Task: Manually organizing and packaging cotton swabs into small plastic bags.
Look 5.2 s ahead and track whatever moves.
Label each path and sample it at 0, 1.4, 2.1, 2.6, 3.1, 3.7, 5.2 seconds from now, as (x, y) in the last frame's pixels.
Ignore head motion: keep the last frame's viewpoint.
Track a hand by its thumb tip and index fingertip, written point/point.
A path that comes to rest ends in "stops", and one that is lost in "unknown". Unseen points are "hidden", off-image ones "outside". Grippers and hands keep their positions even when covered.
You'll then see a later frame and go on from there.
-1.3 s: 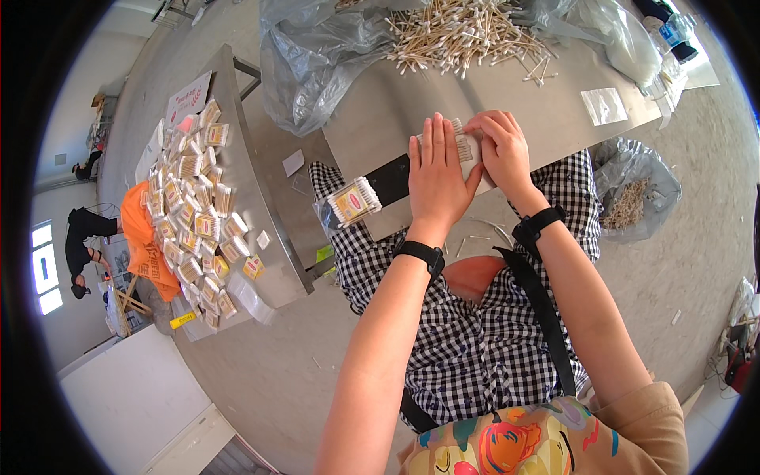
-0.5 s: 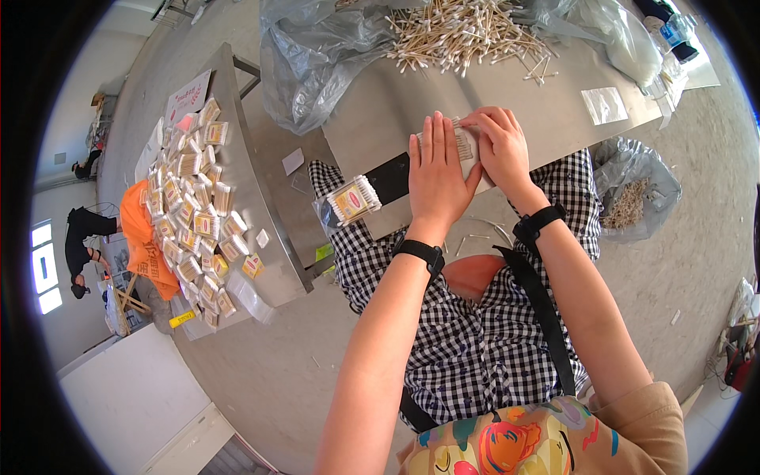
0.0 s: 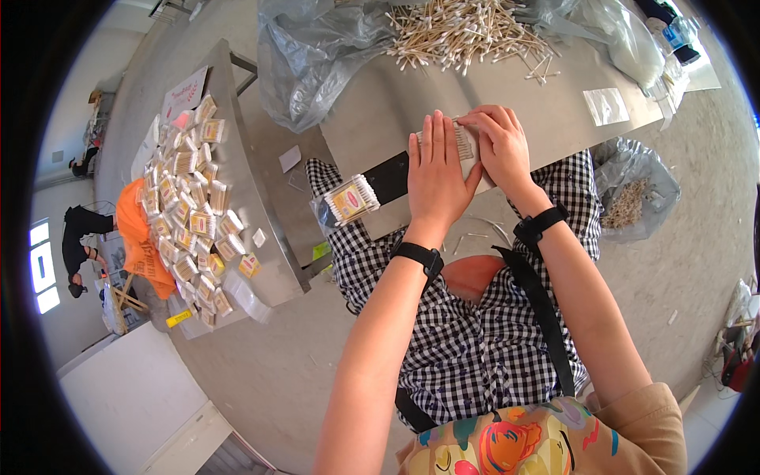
small labeled plastic bag of cotton swabs: (348, 201) (348, 201) (363, 202) (360, 200) (351, 201) (347, 202) (380, 184)
bunch of wooden cotton swabs: (461, 144) (408, 177) (392, 188) (376, 194) (374, 189) hidden hidden
left hand: (478, 164)/(445, 119) (371, 160)/(366, 145) (343, 172)/(350, 196) (345, 171)/(353, 193) (321, 176)/(337, 188) (318, 188)/(338, 203) (431, 160)/(421, 133)
right hand: (480, 129)/(465, 123) (408, 146)/(394, 118) (390, 154)/(374, 128) (376, 163)/(359, 136) (373, 147)/(367, 127) (386, 141)/(384, 125) (446, 137)/(445, 122)

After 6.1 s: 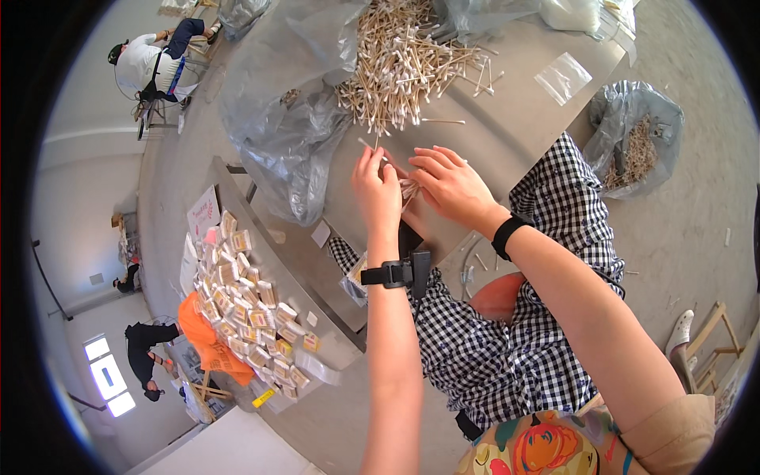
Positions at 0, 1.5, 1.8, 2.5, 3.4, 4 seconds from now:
bunch of wooden cotton swabs: (406, 189) (409, 177) (377, 179) (427, 179) (431, 188) (428, 163)
left hand: (382, 167)/(376, 149) (397, 191)/(392, 189) (373, 191)/(368, 192) (416, 196)/(414, 181) (438, 200)/(421, 178) (443, 167)/(397, 146)
right hand: (423, 187)/(413, 170) (440, 170)/(430, 162) (440, 172)/(432, 167) (448, 143)/(446, 122) (441, 168)/(433, 169) (452, 152)/(445, 148)

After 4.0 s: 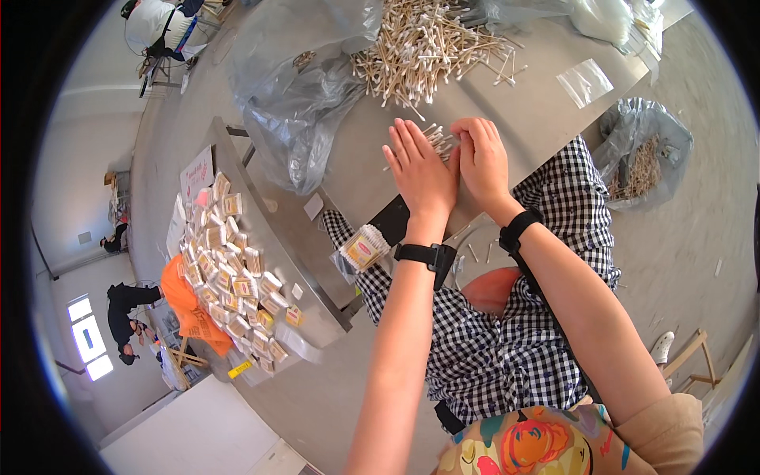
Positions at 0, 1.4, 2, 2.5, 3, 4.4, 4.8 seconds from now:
bunch of wooden cotton swabs: (437, 144) (433, 172) (433, 143) (435, 173) (430, 178) (438, 168) (439, 168)
left hand: (451, 151)/(407, 122) (406, 188)/(400, 172) (459, 150)/(412, 119) (448, 189)/(405, 155) (438, 204)/(400, 170) (365, 194)/(347, 183) unknown
right hand: (464, 136)/(458, 131) (459, 143)/(455, 138) (470, 140)/(465, 133) (466, 142)/(463, 133) (472, 173)/(454, 153) (453, 153)/(454, 136) (460, 121)/(444, 110)

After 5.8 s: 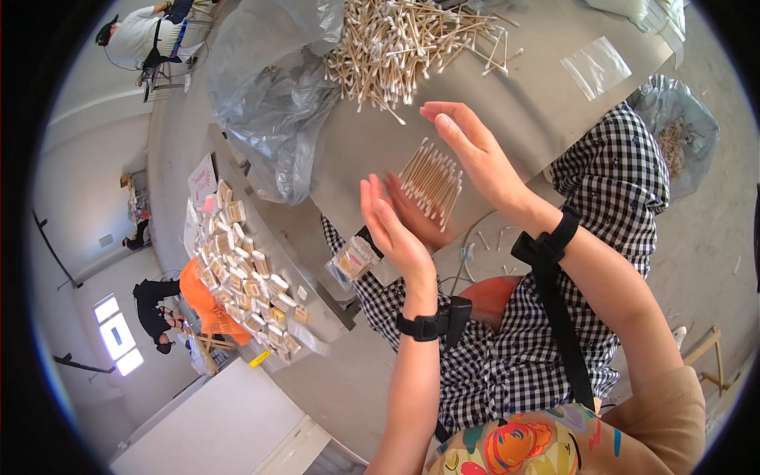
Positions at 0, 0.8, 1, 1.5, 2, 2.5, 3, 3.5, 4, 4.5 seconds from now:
bunch of wooden cotton swabs: (430, 183) (431, 176) (443, 181) (434, 160) (435, 170) (426, 179) (424, 180) (437, 179) stops
left hand: (376, 202)/(362, 180) (468, 195)/(405, 143) (475, 205)/(420, 151) (478, 178)/(413, 140) (474, 187)/(414, 148) (372, 201)/(358, 175) (364, 187)/(361, 157) (460, 186)/(401, 153) (474, 190)/(413, 157) (483, 193)/(413, 156)
right hand: (437, 119)/(425, 112) (446, 102)/(433, 98) (449, 102)/(435, 99) (451, 107)/(438, 106) (448, 108)/(437, 108) (441, 135)/(428, 120) (440, 128)/(417, 119) (460, 106)/(432, 102) (454, 151)/(445, 153) (481, 176)/(480, 186)

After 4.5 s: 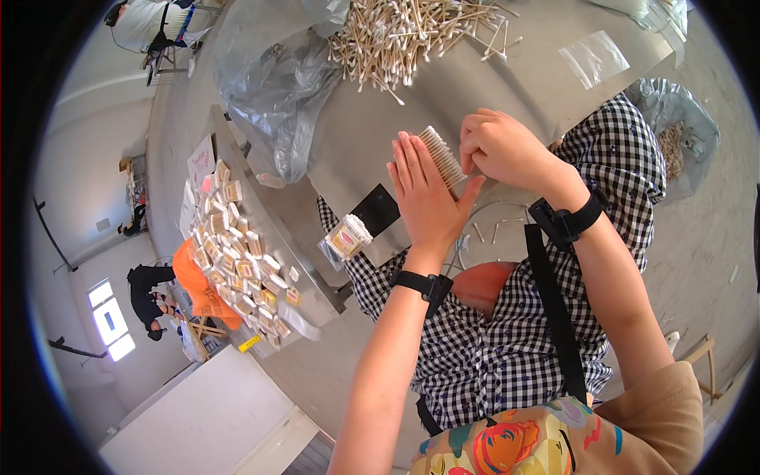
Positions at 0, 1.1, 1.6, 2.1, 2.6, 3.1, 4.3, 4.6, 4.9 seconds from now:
right hand: (479, 159)/(477, 169) (478, 154)/(474, 164) (475, 148)/(470, 156) (479, 157)/(477, 170) (478, 154)/(476, 165) (481, 148)/(470, 156) (472, 145)/(460, 150) stops

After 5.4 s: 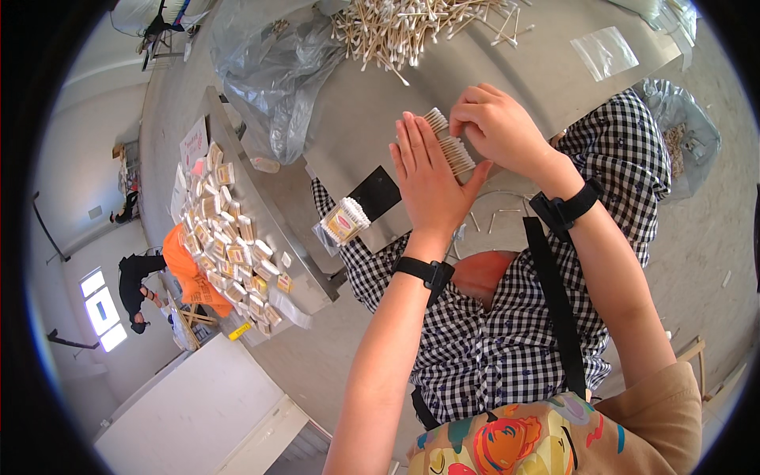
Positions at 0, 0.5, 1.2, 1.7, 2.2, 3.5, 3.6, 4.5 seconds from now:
small labeled plastic bag of cotton swabs: (342, 222) (342, 222) (342, 222) (342, 222) (369, 205) hidden hidden (363, 209)
bunch of wooden cotton swabs: (449, 148) (447, 155) (438, 156) (415, 171) (393, 186) hidden hidden hidden
right hand: (468, 125)/(459, 126) (477, 82)/(474, 74) (437, 121)/(413, 94) unknown

